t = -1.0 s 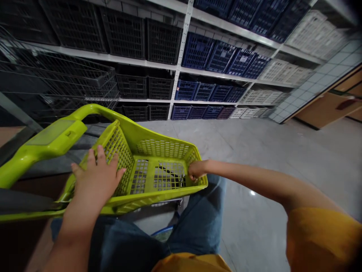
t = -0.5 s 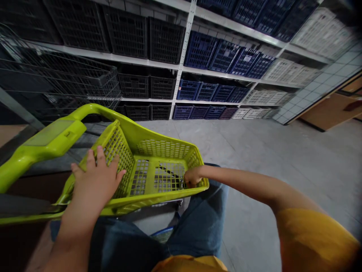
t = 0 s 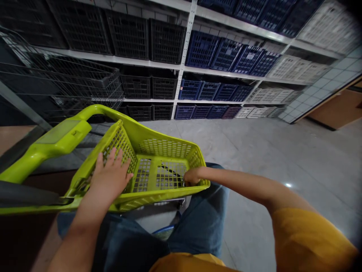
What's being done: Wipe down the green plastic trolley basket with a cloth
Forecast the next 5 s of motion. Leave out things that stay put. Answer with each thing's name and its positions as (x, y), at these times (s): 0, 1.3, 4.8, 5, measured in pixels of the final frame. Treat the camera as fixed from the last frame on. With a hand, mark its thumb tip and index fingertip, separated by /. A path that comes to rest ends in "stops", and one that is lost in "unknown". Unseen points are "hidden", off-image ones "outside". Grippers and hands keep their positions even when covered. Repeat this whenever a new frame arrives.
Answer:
small beige cloth: (187, 184) (190, 181) hidden (155, 141)
left hand: (130, 172)/(129, 159) (190, 192)/(177, 190) (166, 194)/(154, 196) (166, 194)/(154, 196)

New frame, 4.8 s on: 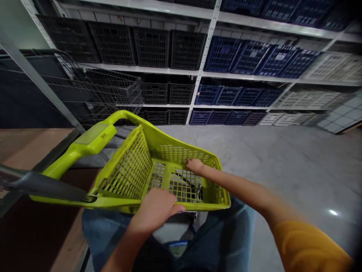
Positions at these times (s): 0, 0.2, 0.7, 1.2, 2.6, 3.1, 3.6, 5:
small beige cloth: hidden (172, 147) (181, 147) (193, 143) (194, 155) (214, 195) (217, 190) (195, 148)
left hand: (182, 207)/(170, 206) (183, 207)/(169, 206) (182, 206)/(169, 206) (182, 207)/(169, 206) (182, 206)/(170, 206) (182, 204)/(168, 205) (183, 202)/(169, 203) (63, 190)/(65, 178)

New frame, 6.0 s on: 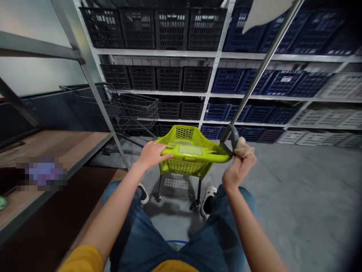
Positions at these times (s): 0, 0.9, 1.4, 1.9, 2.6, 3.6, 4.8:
small beige cloth: (198, 150) (200, 152) (200, 146) (202, 143) (213, 146) (217, 157) (221, 154)
left hand: (172, 155)/(164, 151) (179, 171)/(174, 162) (177, 168)/(175, 160) (180, 169)/(174, 162) (180, 167)/(174, 161) (177, 171)/(170, 163) (178, 173)/(171, 166)

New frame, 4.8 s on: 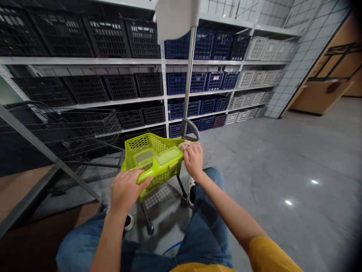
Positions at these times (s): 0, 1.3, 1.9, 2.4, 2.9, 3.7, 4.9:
small beige cloth: (184, 146) (184, 150) (187, 149) (194, 154) (198, 151) (195, 150) (184, 148)
right hand: (188, 151)/(185, 150) (188, 154)/(184, 152) (189, 156)/(185, 151) (191, 158)/(191, 159) (192, 157)/(192, 155) (194, 155)/(193, 154) (185, 157)/(178, 155)

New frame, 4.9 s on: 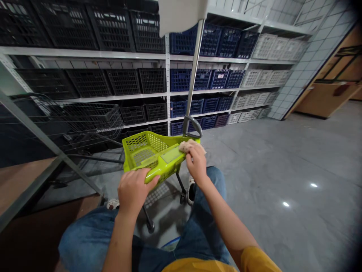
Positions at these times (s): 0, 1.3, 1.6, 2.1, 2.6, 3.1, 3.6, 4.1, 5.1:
green plastic shopping trolley: (156, 154) (155, 151) (153, 150) (150, 150) (151, 150) (152, 149) (149, 149) stops
small beige cloth: (188, 146) (167, 142) (164, 152) (175, 143) (174, 155) (171, 160) (177, 149) (166, 159) (173, 153)
left hand: (157, 175)/(149, 172) (162, 171)/(153, 169) (164, 168)/(155, 167) (158, 171)/(152, 165) (154, 173)/(148, 169) (155, 173)/(148, 169) (160, 169)/(157, 159) (157, 166)/(156, 159) (159, 165)/(159, 159)
right hand: (188, 156)/(182, 153) (170, 144)/(168, 147) (170, 155)/(167, 158) (178, 155)/(172, 154) (176, 161)/(174, 163) (171, 164)/(170, 169) (177, 158)/(174, 156) (169, 163)/(166, 163) (176, 162)/(173, 161)

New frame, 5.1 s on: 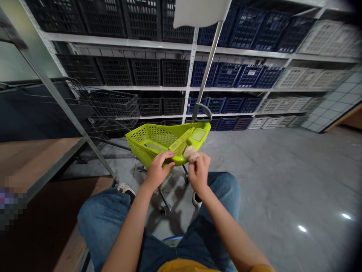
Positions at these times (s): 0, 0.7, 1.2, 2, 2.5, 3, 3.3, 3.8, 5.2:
green plastic shopping trolley: (163, 144) (165, 143) (165, 142) (168, 144) (164, 148) (165, 149) (165, 149) (163, 152) (159, 155)
small beige cloth: (190, 153) (192, 159) (187, 161) (194, 150) (216, 145) (199, 148) (211, 151) (207, 157) (199, 158)
left hand: (174, 163)/(174, 156) (169, 160)/(175, 156) (180, 158)/(181, 151) (186, 155)/(184, 149) (194, 156)/(190, 150) (195, 155)/(190, 149) (196, 155)/(192, 150) (195, 156)/(195, 150) (180, 162)/(178, 158)
right hand: (193, 163)/(190, 161) (189, 166)/(188, 167) (188, 166)/(185, 166) (200, 157)/(195, 151) (210, 153)/(206, 149) (205, 152)/(200, 151) (210, 156)/(207, 155) (208, 158)/(206, 158) (199, 161)/(196, 162)

